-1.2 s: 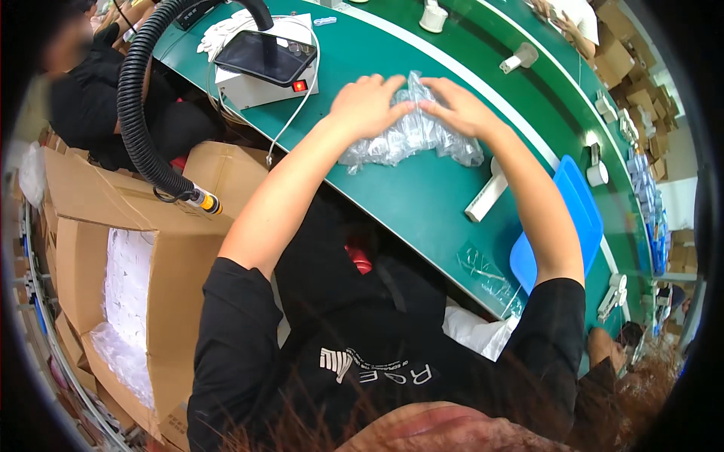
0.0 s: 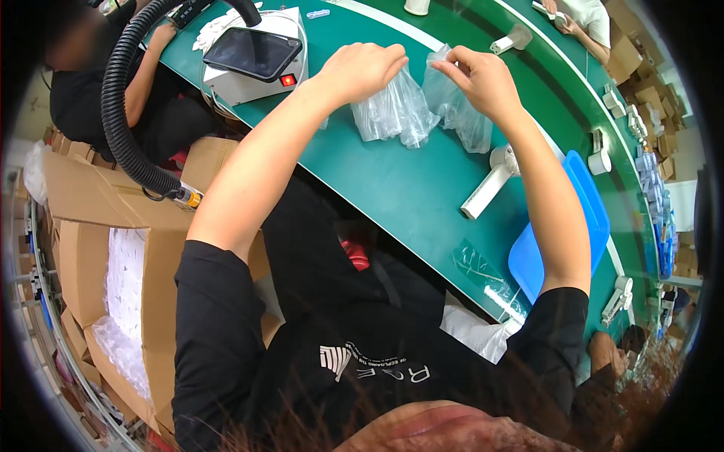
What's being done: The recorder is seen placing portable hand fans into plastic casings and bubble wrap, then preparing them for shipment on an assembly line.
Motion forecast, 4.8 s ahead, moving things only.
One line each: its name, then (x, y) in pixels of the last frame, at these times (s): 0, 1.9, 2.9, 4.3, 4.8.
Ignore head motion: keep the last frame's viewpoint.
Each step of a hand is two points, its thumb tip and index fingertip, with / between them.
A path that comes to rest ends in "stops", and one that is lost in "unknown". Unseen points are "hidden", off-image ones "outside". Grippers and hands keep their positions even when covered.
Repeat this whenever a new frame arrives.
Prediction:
clear plastic bag: (424, 107) (387, 21) (487, 151) (481, 236) (492, 220)
clear plastic bag: hidden hidden (141, 386) (325, 221) (410, 168)
left hand: (405, 61)/(394, 59) outside (150, 394)/(117, 356) (282, 237)/(329, 214) (358, 171)/(422, 200)
right hand: (436, 64)/(453, 65) outside (473, 124)/(487, 117) (462, 219)/(483, 234) (481, 222)/(476, 200)

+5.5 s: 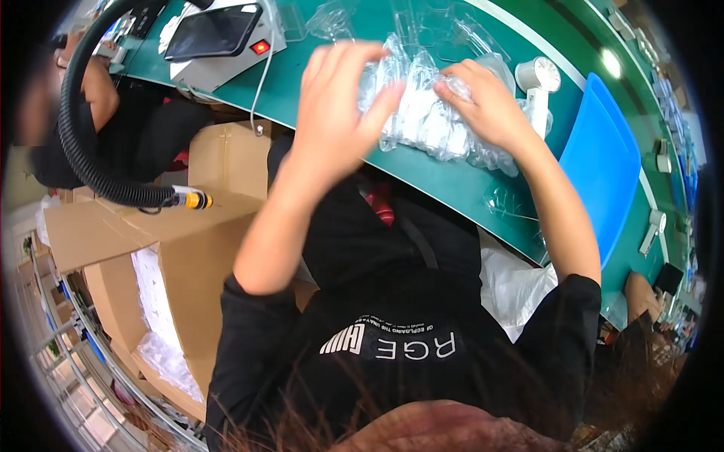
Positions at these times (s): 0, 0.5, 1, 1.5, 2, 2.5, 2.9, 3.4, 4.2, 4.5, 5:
clear plastic bag: (498, 149) (507, 130) (511, 116) (506, 82) (562, 28) (536, 8) (437, 172) (476, 209) (549, 316) hidden hidden
clear plastic bag: (416, 111) (417, 123) (424, 100) (430, 73) outside (482, 3) (434, 164) (467, 188) (549, 316) hidden hidden
white woven sack: (511, 288) (511, 288) (511, 288) (511, 288) (511, 288) (511, 288) (511, 288) (511, 288) (518, 304) (499, 298) (503, 303)
left hand: (398, 100)/(384, 74) (423, 80)/(411, 76) (433, 60)/(421, 55) (444, 31)/(423, 24) outside unknown
right hand: (437, 89)/(444, 71) (436, 77)/(462, 86) (443, 62)/(471, 67) (457, 25)/(473, 35) unknown

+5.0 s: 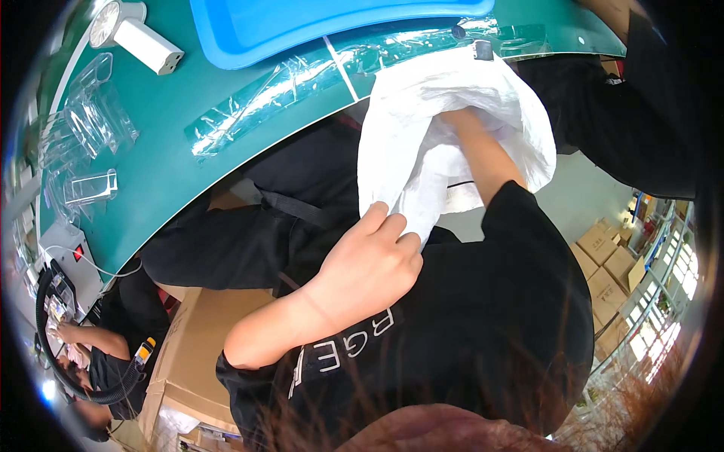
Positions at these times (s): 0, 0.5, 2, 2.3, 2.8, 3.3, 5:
white woven sack: (450, 138) (454, 135) (464, 142) (445, 135) (135, 324) stops
clear plastic casing: hidden hidden hidden hidden hidden (59, 199) (174, 295)
left hand: (398, 265)/(391, 265) (447, 234)/(433, 200) (460, 171)/(419, 145) (438, 194)/(412, 155) (68, 194)/(53, 210) (72, 193)/(53, 209) (172, 287)/(166, 296)
right hand: (430, 112)/(428, 110) (444, 91)/(454, 82) (480, 129)/(485, 122) (498, 143)/(486, 110) unknown

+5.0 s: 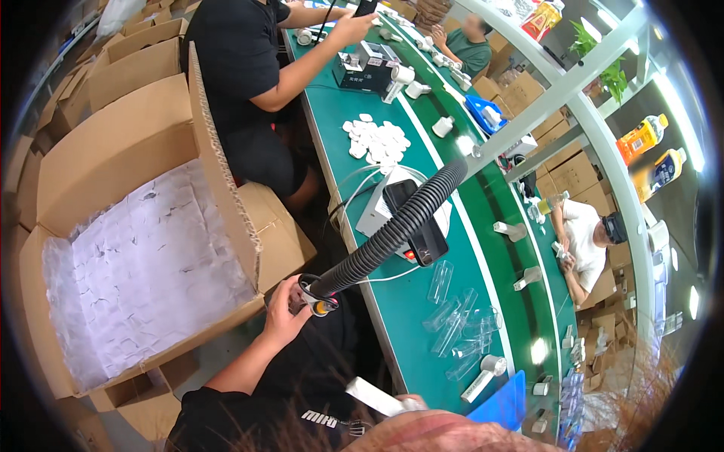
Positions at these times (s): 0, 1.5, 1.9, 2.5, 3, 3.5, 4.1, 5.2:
white handheld fan: (387, 401) (382, 388) (394, 403) (408, 420) (401, 422) (534, 310) (507, 277) (507, 277)
white handheld fan: (511, 231) (511, 231) (511, 231) (511, 231) (511, 231) (511, 231) (507, 210) (472, 418)
clear plastic casing: (301, 296) (340, 366) (381, 399) (398, 414) (392, 416) (527, 299) hidden (504, 271)
left hand: (313, 306)/(300, 280) (328, 372)/(350, 355) (402, 427)/(418, 369) (407, 431)/(414, 402) (397, 429)/(399, 411) (433, 318)/(434, 298) (418, 328)/(416, 314) (431, 319)/(430, 301)
right hand: (397, 420)/(397, 402) (398, 402)/(389, 373) (417, 407)/(381, 384) (419, 445)/(424, 407) (421, 423)/(414, 411) (520, 328)/(533, 311) (505, 218)/(510, 198) (459, 428)/(470, 406)

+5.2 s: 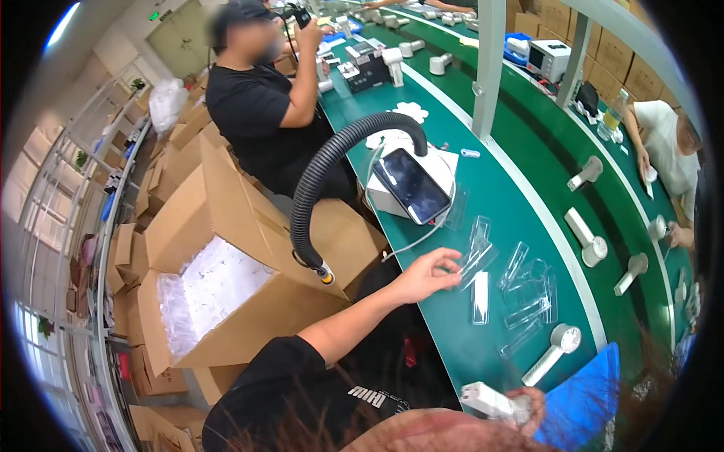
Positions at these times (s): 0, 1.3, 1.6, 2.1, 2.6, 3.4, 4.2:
white handheld fan: (498, 403) (434, 372) (416, 368) (379, 344) (328, 286) (324, 310) (410, 361)
clear plastic casing: (475, 266) (331, 271) (330, 279) (338, 279) (307, 310) (323, 305) (397, 354)
left hand: (462, 280)/(465, 260) (350, 274)/(340, 260) (353, 276)/(334, 268) (365, 278)/(344, 263) (330, 318)/(323, 288) (339, 320)/(332, 293) (340, 372)/(407, 323)
right hand: (509, 416)/(532, 388) (449, 385)/(459, 354) (445, 382)/(451, 354) (428, 362)/(437, 346) (371, 287)/(362, 290) (380, 331)/(399, 300) (452, 367)/(431, 344)

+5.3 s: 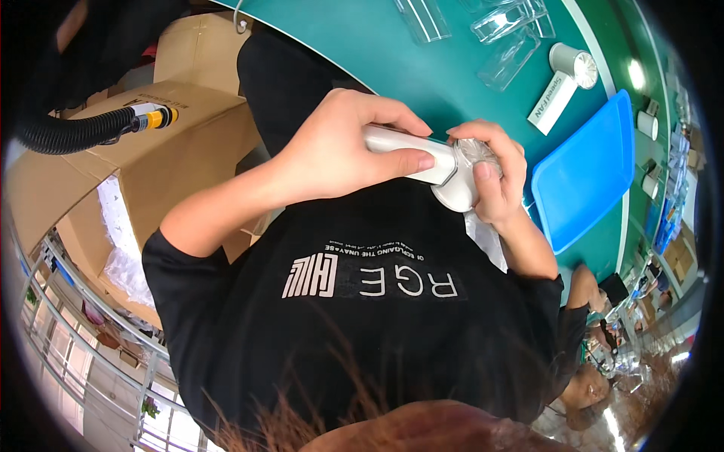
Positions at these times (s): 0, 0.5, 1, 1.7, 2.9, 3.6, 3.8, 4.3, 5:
white handheld fan: (436, 162) (441, 154) (631, 27) hidden hidden hidden hidden hidden hidden
white handheld fan: hidden hidden hidden hidden (572, 194) (563, 188) (575, 196) (426, 171) (212, 104)
clear plastic casing: (407, 153) (414, 145) outside hidden hidden hidden hidden hidden hidden
clear plastic casing: (423, 17) (423, 17) (423, 17) (411, 8) (361, 31) (190, 107) (187, 109) (195, 109) (236, 141)
left hand: (414, 159)/(415, 137) (432, 154)/(431, 131) (422, 25)/outside (426, 24)/outside (360, 45)/outside (167, 104)/(187, 89) (174, 95)/(194, 81) (214, 98)/(191, 95) (236, 128)/(233, 130)
right hand: (469, 161)/(457, 131) (482, 152)/(471, 123) (623, 71)/(631, 52) unknown

